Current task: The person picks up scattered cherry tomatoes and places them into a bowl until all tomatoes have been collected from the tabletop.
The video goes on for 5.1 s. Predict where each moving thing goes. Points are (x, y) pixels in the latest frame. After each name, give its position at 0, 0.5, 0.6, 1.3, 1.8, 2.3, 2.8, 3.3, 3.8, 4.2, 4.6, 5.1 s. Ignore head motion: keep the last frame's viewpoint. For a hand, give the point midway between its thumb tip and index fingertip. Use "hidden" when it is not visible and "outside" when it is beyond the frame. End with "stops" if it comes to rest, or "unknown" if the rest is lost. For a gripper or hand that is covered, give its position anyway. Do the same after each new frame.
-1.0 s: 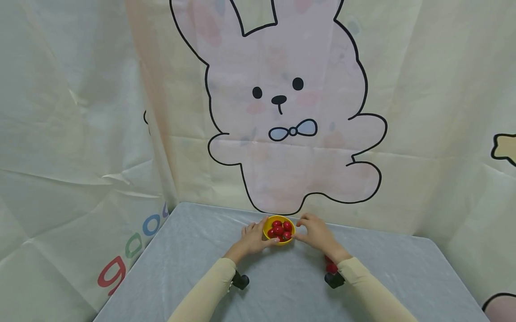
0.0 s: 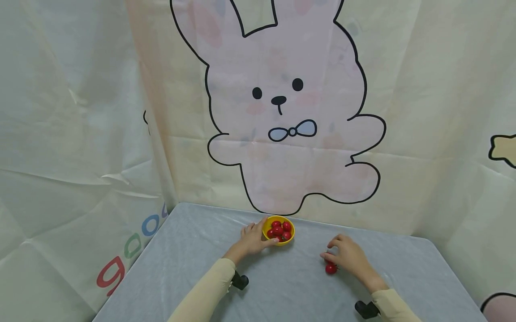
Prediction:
red cherry tomato: (329, 257) (329, 257) (329, 257) (329, 256) (329, 253) (325, 243) (325, 250) (324, 250) (322, 238) (311, 229) (300, 224) (284, 219)
right hand: (329, 255) (333, 262) (333, 263) (333, 261) (331, 258) (327, 247) (327, 253) (327, 256) (325, 243) (314, 233) (302, 228) (286, 222)

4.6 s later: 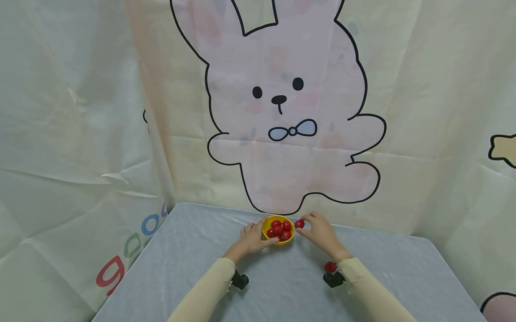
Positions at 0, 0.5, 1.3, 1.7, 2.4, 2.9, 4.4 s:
red cherry tomato: (300, 224) (284, 218) (275, 220) (271, 225) stops
right hand: (302, 227) (286, 222) (276, 223) (276, 223) (295, 226) (321, 241) (333, 272)

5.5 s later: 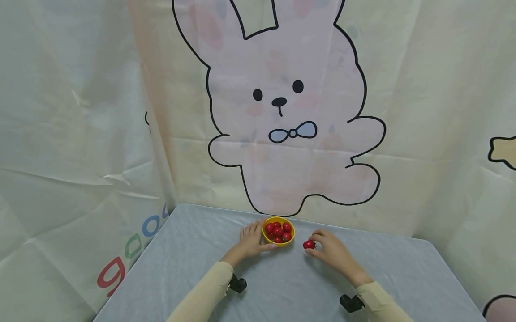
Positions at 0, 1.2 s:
red cherry tomato: (309, 244) (283, 229)
right hand: (311, 249) (279, 234)

